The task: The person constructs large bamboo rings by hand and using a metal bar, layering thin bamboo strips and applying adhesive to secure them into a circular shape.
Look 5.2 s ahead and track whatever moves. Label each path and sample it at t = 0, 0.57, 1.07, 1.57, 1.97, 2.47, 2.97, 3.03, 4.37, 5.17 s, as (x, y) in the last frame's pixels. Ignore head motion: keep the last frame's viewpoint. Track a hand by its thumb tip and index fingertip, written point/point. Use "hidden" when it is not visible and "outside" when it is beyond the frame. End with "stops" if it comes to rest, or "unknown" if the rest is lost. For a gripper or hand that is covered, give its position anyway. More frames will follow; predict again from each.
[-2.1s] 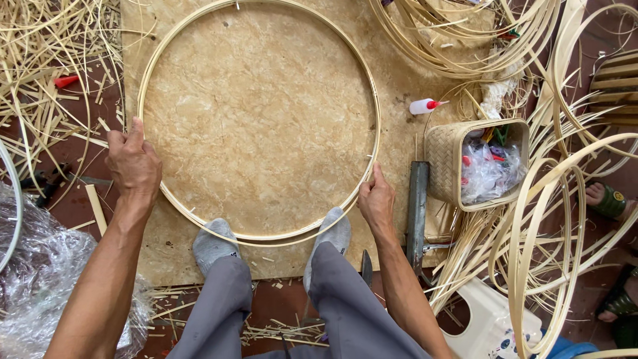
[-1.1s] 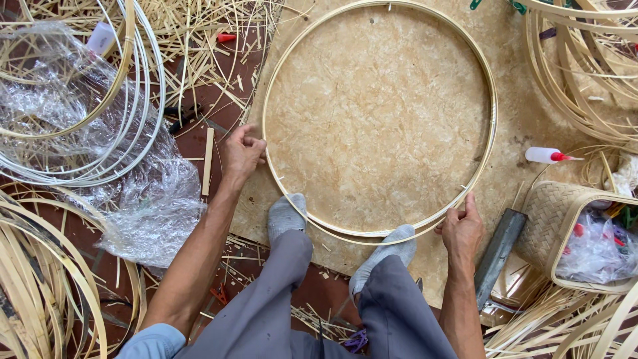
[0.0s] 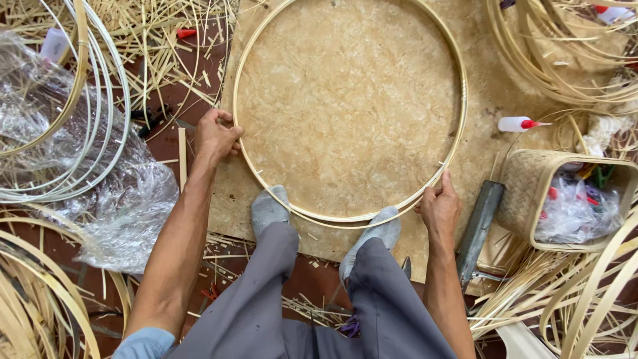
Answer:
thin bamboo hoop: (350, 108) (349, 109) (335, 112) (337, 113) (340, 108) (341, 111) (343, 113) (344, 113) (353, 116) (344, 108)
left hand: (239, 131)/(230, 120) (244, 137)/(228, 117) (239, 142)/(235, 126) (243, 123)/(234, 106) (237, 133)/(230, 111) (239, 135)/(235, 109) (234, 127)/(229, 101) (234, 129)/(229, 103) (243, 126)/(239, 104) (244, 119)/(240, 101)
right hand: (429, 188)/(445, 167) (428, 189)/(436, 173) (432, 196)/(451, 176) (419, 212)/(444, 192) (424, 206)/(448, 183) (422, 212)/(447, 192) (423, 211)/(449, 192) (422, 212)/(447, 192) (417, 212)/(443, 192) (422, 209)/(447, 189)

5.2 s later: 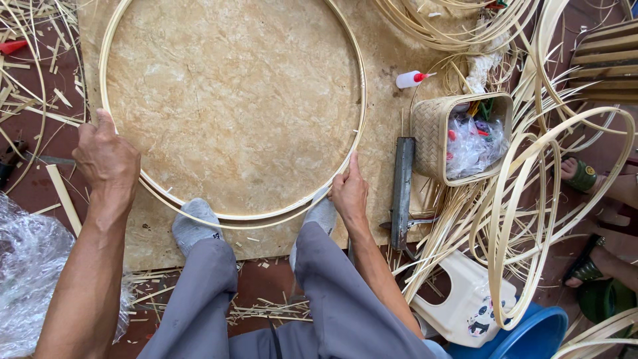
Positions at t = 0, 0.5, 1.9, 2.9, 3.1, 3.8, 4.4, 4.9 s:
thin bamboo hoop: (232, 92) (236, 89) (233, 86) (240, 95) (238, 90) (205, 55) (220, 78) (218, 80)
layered bamboo ring with small pegs: (232, 87) (232, 87) (232, 87) (232, 87) (232, 87) (200, 55) (216, 79) (215, 81)
left hand: (114, 131)/(99, 110) (120, 133)/(107, 112) (109, 129)/(98, 104) (112, 132)/(96, 108) (111, 135)/(97, 112) (85, 115)/(72, 92) (100, 125)/(85, 98) (87, 119)/(94, 113)
right hand: (341, 174)/(357, 149) (344, 173)/(360, 149) (358, 61)/(362, 47) outside outside (193, 210)/(175, 182) (215, 208)/(222, 204) (234, 209)/(244, 201)

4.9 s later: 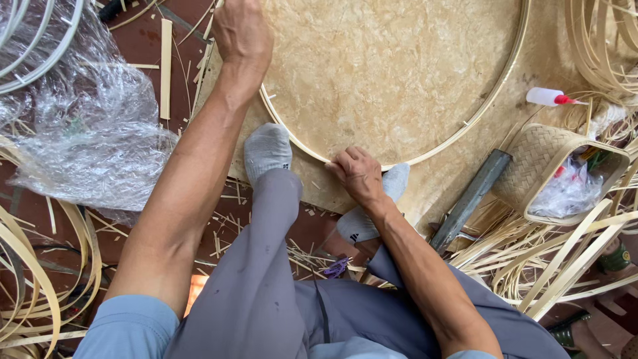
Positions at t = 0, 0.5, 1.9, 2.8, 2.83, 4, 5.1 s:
thin bamboo hoop: (391, 32) (395, 40) (398, 43) (430, 69) (429, 67) (401, 68) (394, 65)
layered bamboo ring with small pegs: (391, 32) (395, 40) (399, 43) (430, 69) (429, 67) (401, 68) (393, 65)
left hand: (240, 2)/outside (251, 16)/outside (252, 8)/outside (295, 127)/(301, 124) (295, 127)/(299, 125) (289, 153)/(293, 148) (322, 177)/(321, 173)
right hand: (327, 166)/(340, 164) (310, 159)/(321, 158) (309, 154)/(316, 156) (377, 200)/(390, 196) (378, 201)/(392, 196) (373, 205)/(383, 193) (357, 196)/(373, 192)

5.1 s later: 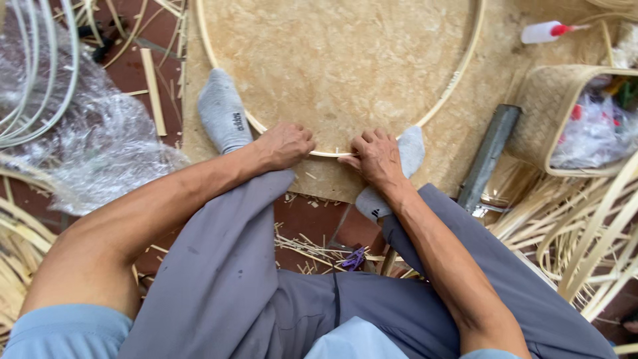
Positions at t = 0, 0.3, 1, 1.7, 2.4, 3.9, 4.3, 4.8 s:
thin bamboo hoop: (341, 20) (346, 15) (342, 19) (341, 16) (337, 2) (341, 4) (340, 1) (335, 5)
layered bamboo ring with small pegs: (341, 20) (346, 15) (342, 19) (341, 16) (337, 2) (341, 4) (340, 1) (335, 5)
left hand: (306, 150)/(306, 147) (264, 126)/(268, 123) (260, 125)/(261, 123) (264, 125)/(266, 124) (271, 131)/(274, 127) (255, 108)/(249, 108) (255, 110)/(251, 106) (254, 115)/(248, 107)
right hand: (343, 160)/(358, 152) (319, 164)/(329, 147) (283, 143)/(293, 142) (282, 143)/(289, 140) (295, 145)/(296, 138) (300, 147)/(305, 143) (290, 147)/(299, 138) (274, 132)/(284, 135)

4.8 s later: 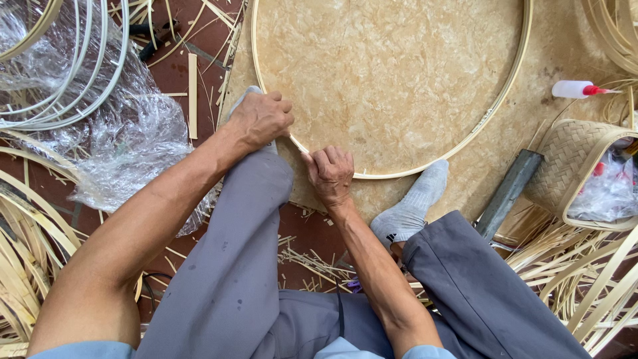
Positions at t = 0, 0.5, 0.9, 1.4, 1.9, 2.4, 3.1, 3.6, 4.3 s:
thin bamboo hoop: (391, 42) (389, 45) (390, 46) (393, 40) (396, 41) (390, 57) (393, 56) (393, 70) (389, 75)
layered bamboo ring with small pegs: (391, 42) (389, 45) (390, 46) (393, 40) (396, 41) (390, 57) (393, 56) (393, 70) (389, 75)
left hand: (286, 133)/(282, 124) (287, 132)/(284, 125) (282, 130)/(284, 123) (285, 123)/(285, 114) (300, 128)/(301, 130) (299, 142)/(302, 137) (306, 146)/(303, 120) (320, 162)/(318, 160) (322, 164)/(320, 159)
right hand: (304, 154)/(314, 159) (304, 155)/(314, 160) (303, 156)/(314, 160) (303, 157)/(315, 161) (306, 153)/(318, 156) (336, 177)/(343, 174) (337, 174)/(347, 174) stops

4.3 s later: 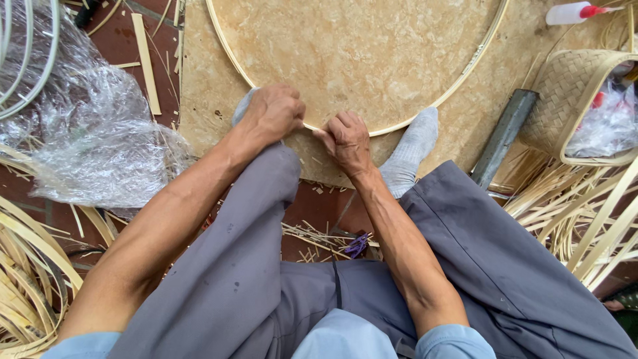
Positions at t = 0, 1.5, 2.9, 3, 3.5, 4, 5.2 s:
thin bamboo hoop: (357, 12) (353, 27) outside outside outside outside outside
layered bamboo ring with small pegs: (357, 12) (353, 27) outside outside outside outside outside
left hand: (299, 124)/(296, 119) (305, 126)/(298, 120) (251, 85)/(254, 77) (251, 87)/(254, 78) (257, 84)/(255, 76) (239, 74)/(241, 71) (235, 111)/(236, 105)
right hand: (317, 133)/(331, 132) (332, 135)/(353, 132) (280, 110)/(270, 112) (280, 114)/(269, 115) (278, 114)/(278, 125) (291, 125)/(280, 125) (293, 146)/(294, 146)

